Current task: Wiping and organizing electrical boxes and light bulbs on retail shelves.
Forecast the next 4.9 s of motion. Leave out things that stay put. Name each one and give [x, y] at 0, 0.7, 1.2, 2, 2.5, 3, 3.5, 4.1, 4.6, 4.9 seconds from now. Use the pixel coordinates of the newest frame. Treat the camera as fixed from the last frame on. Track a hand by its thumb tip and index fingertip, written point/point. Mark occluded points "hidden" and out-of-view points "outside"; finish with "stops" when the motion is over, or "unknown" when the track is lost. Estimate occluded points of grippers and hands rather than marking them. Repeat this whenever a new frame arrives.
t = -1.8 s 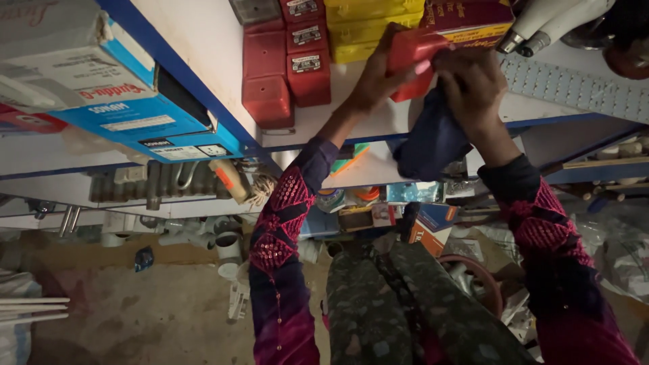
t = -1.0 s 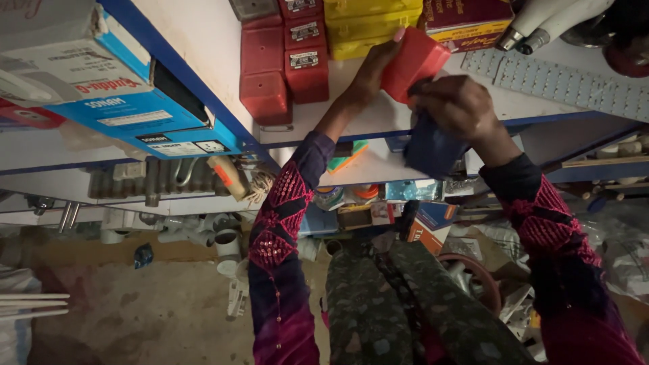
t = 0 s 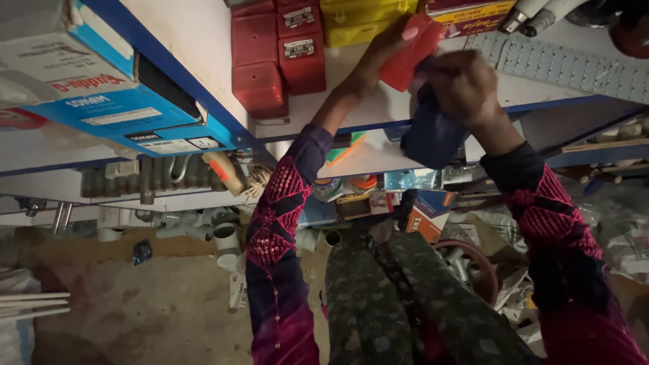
red plastic box: [412, 53] [413, 52] [404, 52] [399, 58] [397, 96] [358, 205] [391, 182] [401, 155] stops
dark blue cloth: [434, 130] [430, 129] [428, 135] [424, 128] [424, 132] [438, 155] [485, 231] [468, 252] [443, 233] [441, 232]
left hand: [406, 38]/[428, 23] [392, 27]/[414, 21] [406, 42]/[405, 14] [388, 29]/[406, 33] [372, 75]/[381, 63] [343, 173]/[347, 163] [388, 173]/[371, 166] [400, 176]/[383, 161] [489, 196]/[489, 148] [461, 183]/[464, 137]
right hand: [424, 86]/[424, 83] [435, 69]/[431, 62] [434, 61]/[433, 56] [430, 65]/[425, 61] [445, 64]/[441, 53] [476, 126]/[482, 132] [520, 209]/[523, 212] [494, 230]/[499, 231] [464, 216]/[471, 216] [457, 212]/[464, 209]

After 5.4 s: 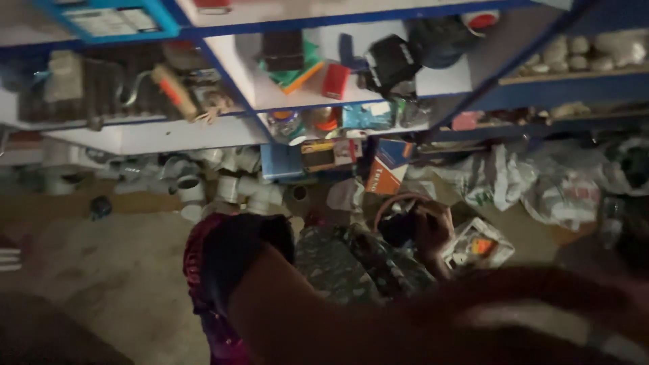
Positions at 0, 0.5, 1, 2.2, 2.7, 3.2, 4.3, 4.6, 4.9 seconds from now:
dark blue cloth: [399, 228] [395, 234] [386, 243] [402, 230] [401, 236] [397, 237] [516, 112] [524, 111] [526, 115]
off-white plastic box: hidden hidden hidden hidden hidden hidden [438, 65] [453, 60] [461, 53]
left hand: [402, 217]/[413, 171] [399, 241]/[408, 218] [381, 247]/[383, 244] [335, 53]/[296, 9] unknown
right hand: [418, 210]/[421, 207] [408, 217]/[411, 214] [400, 238]/[389, 230] [419, 218]/[424, 208] [427, 219]/[433, 209] [423, 218]/[429, 206] [451, 49]/[467, 23] [483, 35]/[488, 18] [469, 57]/[471, 47]

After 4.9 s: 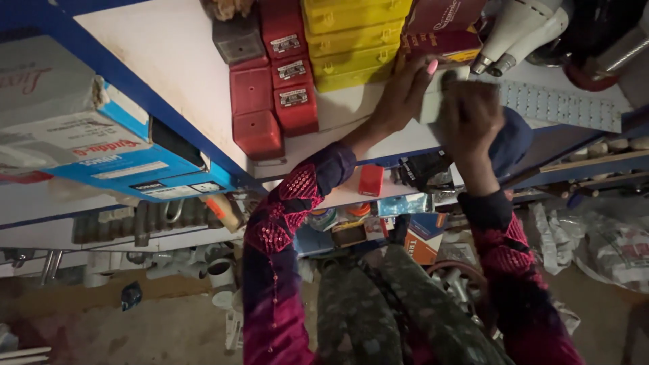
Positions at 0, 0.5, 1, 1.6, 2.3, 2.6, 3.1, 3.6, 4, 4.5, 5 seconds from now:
dark blue cloth: [507, 140] [514, 141] [505, 146] [455, 154] [490, 136] [497, 137] [495, 135] [498, 133] [504, 125] stops
off-white plastic box: [440, 91] [445, 90] [447, 94] [451, 107] [422, 90] [417, 97] [416, 92] [438, 91] [426, 83] [424, 87] [422, 91]
left hand: [431, 69]/[440, 59] [433, 70]/[438, 59] [436, 72]/[443, 57] [454, 117]/[447, 76] [408, 60]/[419, 45] [411, 65]/[409, 51] [406, 61]/[412, 46] [421, 80]/[428, 59] [422, 97]/[430, 64] [414, 71]/[431, 66] [413, 68]/[427, 52]
right hand: [448, 95]/[448, 87] [455, 104]/[457, 93] [441, 134]/[444, 131] [472, 116]/[477, 111] [431, 112]/[430, 111] [442, 99]/[444, 100] [417, 135]/[421, 137] [428, 127]/[426, 125] [435, 105]/[434, 98] [434, 102]/[439, 98] [425, 109]/[422, 100]

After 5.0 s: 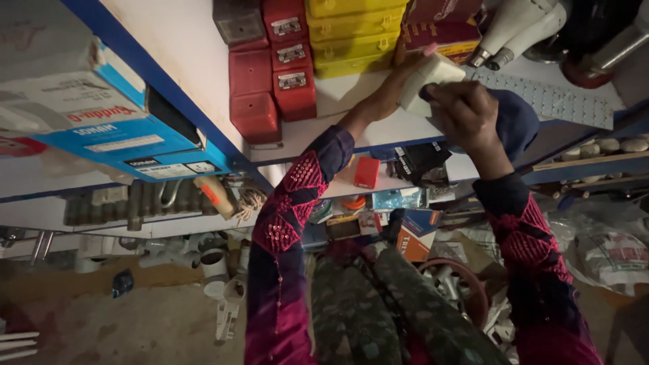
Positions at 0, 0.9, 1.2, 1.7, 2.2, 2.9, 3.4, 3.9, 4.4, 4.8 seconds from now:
left hand: [421, 59]/[436, 42] [430, 67]/[441, 57] [431, 61]/[432, 42] [425, 57]/[433, 44] [418, 58]/[430, 39] [422, 72]/[436, 48] [426, 63]/[438, 37] [425, 58]/[435, 41] [429, 72]/[440, 45] [427, 78]/[441, 52]
right hand: [434, 100]/[432, 90] [434, 104]/[431, 93] [443, 91]/[442, 80] [433, 98]/[431, 90] [435, 102]/[429, 94] [426, 112]/[421, 104] [446, 77]/[438, 70] [427, 101]/[420, 96] [425, 102]/[424, 97] [433, 94]/[431, 88]

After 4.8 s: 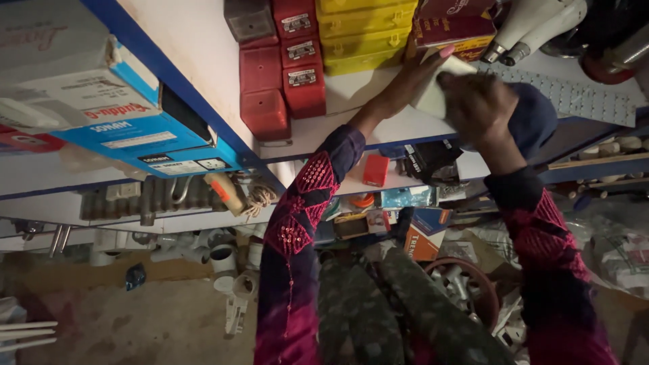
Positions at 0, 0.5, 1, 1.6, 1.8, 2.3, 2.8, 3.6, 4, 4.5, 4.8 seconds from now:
dark blue cloth: [528, 116] [530, 116] [532, 118] [513, 124] [521, 122] [516, 119] [525, 118] [530, 116] stops
off-white plastic box: [441, 84] [435, 85] [434, 86] [436, 83] [429, 87] [430, 79] [434, 76] [440, 74] [434, 80] [429, 82] [428, 82]
left hand: [440, 75]/[454, 48] [452, 84]/[448, 44] [437, 69]/[444, 59] [432, 58]/[444, 55] [428, 60]/[439, 47] [417, 50]/[421, 32] [422, 42]/[419, 23] [437, 58]/[444, 49] [432, 65]/[429, 36] [418, 59]/[433, 51] [415, 58]/[431, 52]
right hand: [445, 91]/[444, 86] [459, 83]/[464, 71] [453, 105]/[450, 102] [427, 105]/[418, 95] [464, 84]/[462, 77] [445, 107]/[440, 104] [458, 92]/[458, 87] [462, 108]/[461, 108] [482, 73]/[485, 66] [467, 90]/[466, 89] [463, 99]/[458, 93]

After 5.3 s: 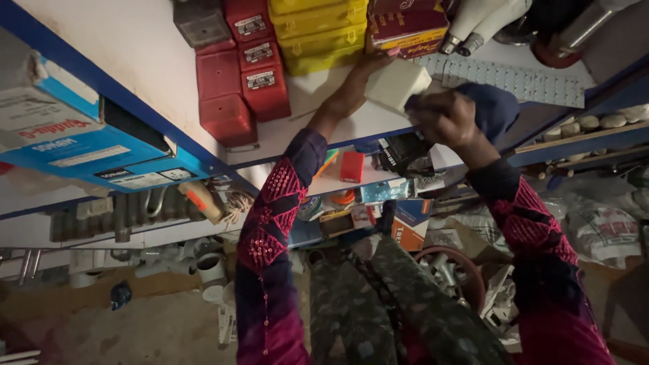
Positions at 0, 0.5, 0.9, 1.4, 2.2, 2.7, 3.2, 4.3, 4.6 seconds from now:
dark blue cloth: [492, 109] [492, 111] [495, 111] [494, 113] [487, 115] [468, 117] [473, 114] [480, 117] [479, 117]
off-white plastic box: [398, 85] [396, 82] [402, 91] [396, 85] [380, 81] [377, 80] stops
left hand: [389, 58]/[398, 46] [388, 52]/[397, 42] [426, 88]/[405, 50] [416, 106]/[397, 50] [381, 94]/[370, 59] [372, 103]/[372, 61] [374, 100]/[368, 58] [378, 93]/[366, 62] [375, 97]/[359, 61]
right hand: [420, 107]/[422, 110] [432, 87]/[430, 78] [437, 67]/[441, 61] [436, 66]/[442, 60] [432, 75]/[435, 73] [394, 97]/[389, 91] [401, 83]/[396, 76] [408, 76]/[402, 67] [404, 82]/[399, 76]

